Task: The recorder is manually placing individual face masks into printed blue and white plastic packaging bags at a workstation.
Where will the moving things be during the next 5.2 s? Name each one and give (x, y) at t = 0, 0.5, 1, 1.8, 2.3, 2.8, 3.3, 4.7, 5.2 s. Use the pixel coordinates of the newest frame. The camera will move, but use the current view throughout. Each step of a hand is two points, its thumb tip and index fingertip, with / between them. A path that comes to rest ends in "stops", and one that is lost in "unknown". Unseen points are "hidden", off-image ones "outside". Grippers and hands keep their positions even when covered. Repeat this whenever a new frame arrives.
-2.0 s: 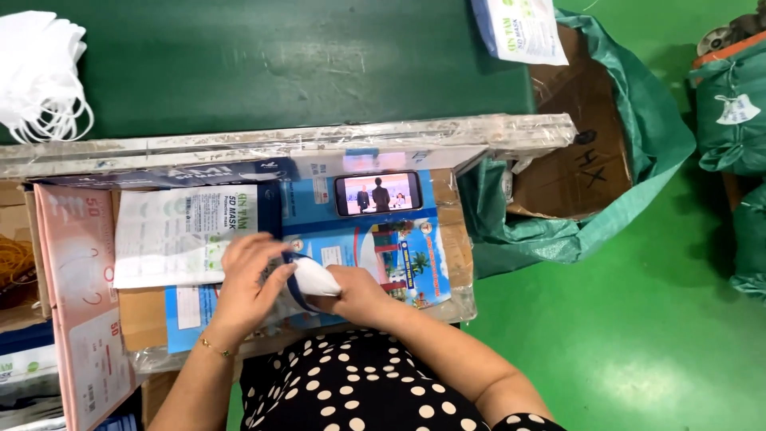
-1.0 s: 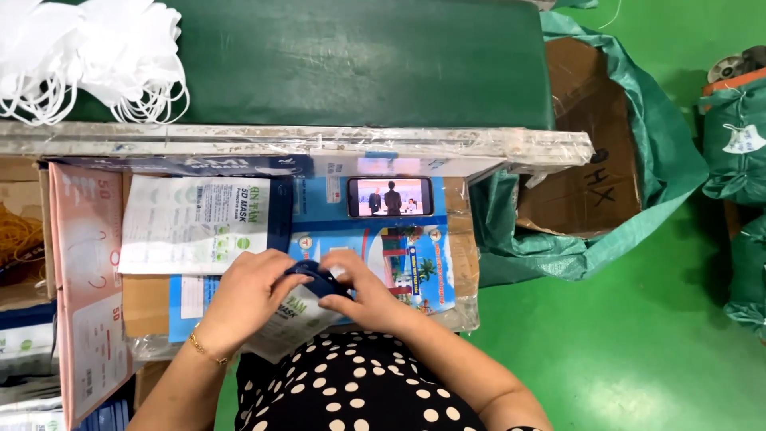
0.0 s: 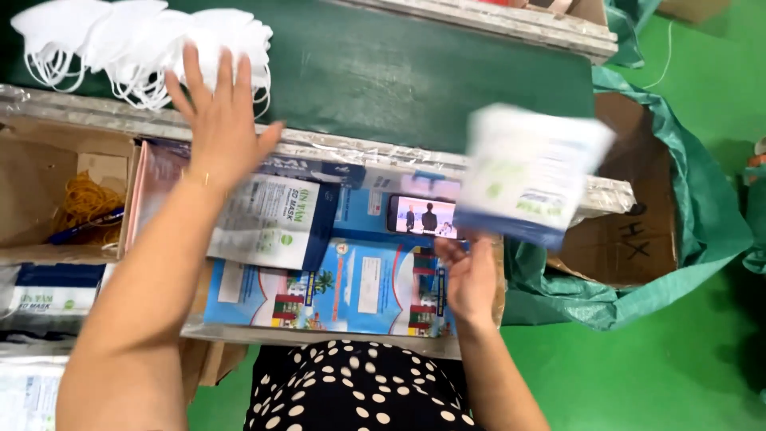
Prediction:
blue and white mask bag: (529, 174) (621, 155) hidden hidden hidden hidden hidden hidden hidden
stack of white masks: (230, 50) (349, 148) (369, 266) (368, 268) (403, 343) (368, 271) (380, 250) hidden hidden
blue and white mask bag: (266, 223) (266, 223) (266, 223) (266, 223) (266, 223) (253, 210) (324, 218) (357, 289) (352, 269)
left hand: (276, 127)/(240, 64) (316, 168)/(320, 151) (341, 276)/(354, 233) (340, 282)/(353, 241) (315, 236)/(314, 208) (310, 219)/(297, 217) (342, 261)/(332, 263) (354, 281)/(349, 276) (348, 251)/(345, 250)
right hand: (486, 241)/(467, 223) (414, 264)/(435, 216) (364, 288)/(383, 239) (361, 299)/(359, 261) (407, 317)/(392, 299) (386, 292)/(365, 273) (361, 256)/(371, 242) (363, 282)/(360, 275) (388, 286)/(388, 279)

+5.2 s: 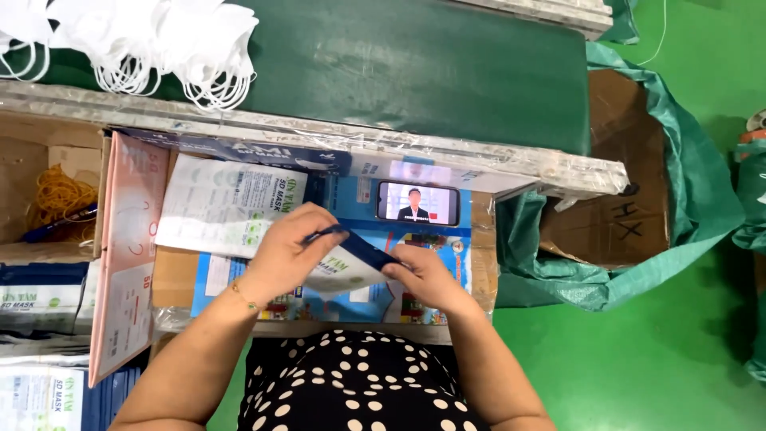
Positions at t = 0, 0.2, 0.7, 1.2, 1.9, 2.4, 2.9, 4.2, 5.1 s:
blue and white mask bag: (341, 261) (348, 259) (355, 274) (587, 125) hidden hidden hidden hidden hidden
stack of white masks: (209, 44) (209, 44) (209, 44) (213, 20) (359, 260) (367, 265) (461, 296) (349, 258) hidden
blue and white mask bag: (233, 206) (233, 206) (233, 206) (233, 206) (233, 206) (233, 206) (233, 206) (324, 230) (338, 283)
left hand: (340, 238)/(337, 236) (355, 247)/(358, 239) (362, 259)/(361, 250) (208, 33)/(183, 6) (342, 286)/(353, 222) (354, 278)/(369, 223) (304, 233)/(303, 207) (348, 271)/(339, 254) (347, 271)/(345, 268)
right hand: (384, 272)/(383, 265) (389, 266)/(391, 264) (377, 263)/(369, 254) (466, 229)/(455, 212) (361, 277)/(371, 231) (353, 278)/(355, 250) (409, 282)/(402, 262) (352, 265)/(357, 249) (347, 302)/(350, 300)

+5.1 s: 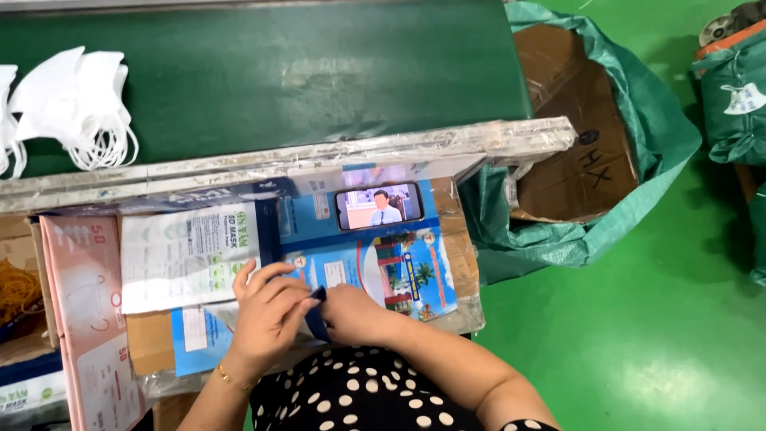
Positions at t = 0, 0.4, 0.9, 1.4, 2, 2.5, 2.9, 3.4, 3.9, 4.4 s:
blue and white mask bag: (281, 321) (290, 301) (301, 319) (296, 284) (555, 102) hidden hidden hidden hidden hidden
stack of white masks: (75, 102) (75, 102) (75, 102) (75, 102) (204, 102) (295, 281) (303, 286) (331, 340) (304, 294) (298, 279)
blue and white mask bag: (197, 254) (197, 254) (197, 254) (197, 254) (197, 254) (197, 254) (197, 254) (197, 254) (185, 257) (242, 257)
left hand: (306, 300)/(305, 298) (284, 287)/(275, 268) (301, 297)/(301, 288) (246, 268)/(244, 249) (215, 122)/(210, 103) (300, 305)/(284, 238) (301, 289)/(308, 241) (276, 267)/(268, 242) (269, 243)/(258, 240) (290, 277)/(281, 278)
right hand: (326, 327)/(329, 324) (319, 297)/(309, 286) (316, 296)/(312, 289) (346, 286)/(351, 282) (379, 259)/(373, 240) (323, 302)/(324, 250) (316, 301)/(312, 263) (396, 311)/(370, 305) (339, 301)/(321, 295) (309, 276)/(318, 257)

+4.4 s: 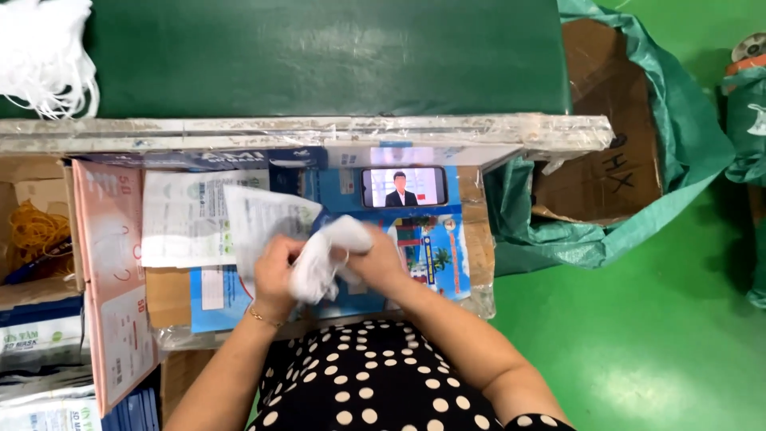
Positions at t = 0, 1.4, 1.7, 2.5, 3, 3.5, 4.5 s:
blue and white mask bag: (273, 227) (319, 293) (297, 310) (543, 51) hidden hidden hidden
stack of white masks: (46, 50) (46, 50) (46, 50) (111, 49) (333, 249) (331, 273) (458, 325)
left hand: (313, 252)/(304, 252) (316, 272)/(316, 261) (318, 278)/(313, 273) (173, 76)/(159, 64) (333, 244)/(335, 215) (326, 285)/(332, 224) (288, 206)/(291, 169)
right hand: (330, 253)/(340, 235) (338, 282)/(335, 247) (350, 277)/(347, 276) (421, 213)/(408, 202) (383, 246)/(388, 201) (342, 271)/(338, 241) (384, 246)/(379, 243)

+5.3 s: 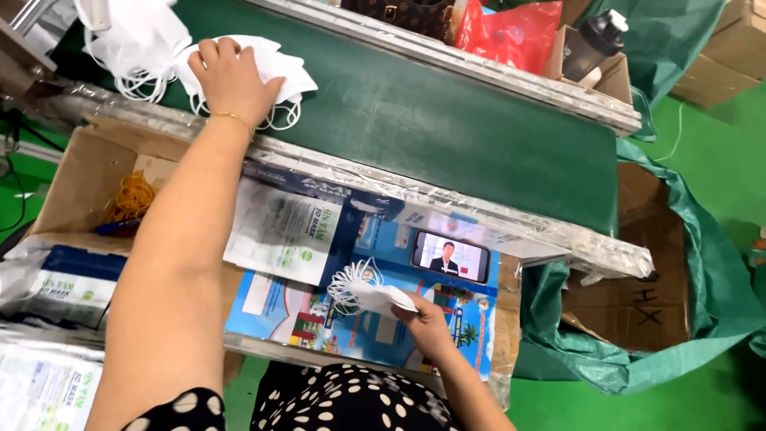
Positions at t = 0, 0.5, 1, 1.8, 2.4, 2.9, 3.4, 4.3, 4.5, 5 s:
stack of white masks: (373, 293) (369, 296) (384, 301) (402, 289) (390, 292) (390, 277) (395, 284) hidden hidden hidden
blue and white mask bag: (287, 233) (287, 233) (287, 233) (287, 233) (292, 229) (352, 240) (384, 293) (379, 321) (388, 321) (530, 215)
single white mask: hidden (259, 53) (284, 19) hidden hidden hidden hidden hidden hidden hidden
left hand: (277, 77)/(250, 58) (275, 65)/(254, 41) (252, 9)/(258, 11) (369, 310)/(386, 269) (339, 248)/(333, 237) (365, 287)/(355, 284) (371, 274)/(372, 260) (382, 309)/(377, 301) (383, 312)/(378, 305) (370, 168)/(378, 116)
right hand: (395, 309)/(392, 296) (391, 311)/(388, 296) (400, 320)/(398, 299) (381, 309)/(388, 283) (392, 316)/(390, 290) (379, 284)/(394, 270) (377, 314)/(377, 298) (386, 316)/(384, 315) (388, 310)/(385, 306) (509, 275)/(490, 257)

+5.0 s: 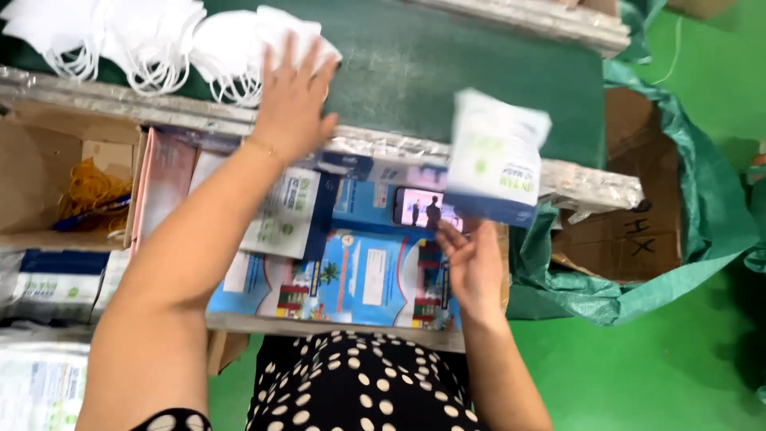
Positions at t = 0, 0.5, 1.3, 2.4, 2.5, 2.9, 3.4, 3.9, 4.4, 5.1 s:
blue and white mask bag: (497, 158) (557, 88) (557, 88) (557, 88) (557, 88) (557, 88) (557, 88) hidden hidden hidden
stack of white masks: (261, 48) (266, 36) (353, 233) (372, 256) (376, 252) (375, 270) (408, 248) (371, 265) (380, 238) hidden
blue and white mask bag: (273, 211) (273, 211) (273, 211) (273, 211) (273, 211) (273, 211) (273, 211) (259, 188) (312, 208) (355, 254)
left hand: (335, 121)/(333, 58) (250, 41)/(262, 11) (338, 219)/(350, 218) (357, 269)/(367, 228) (352, 268)/(369, 231) (364, 282)/(381, 241) (322, 221)/(317, 199) (316, 204)/(306, 200) (356, 242)/(346, 242) (368, 253)/(368, 250)
right hand: (494, 224)/(474, 206) (479, 251)/(469, 243) (382, 258)/(379, 242) (380, 271)/(379, 241) (377, 274)/(373, 246) (378, 270)/(373, 255) (402, 266)/(402, 243) (384, 279)/(370, 267) (370, 245)/(369, 237) (368, 290)/(371, 283)

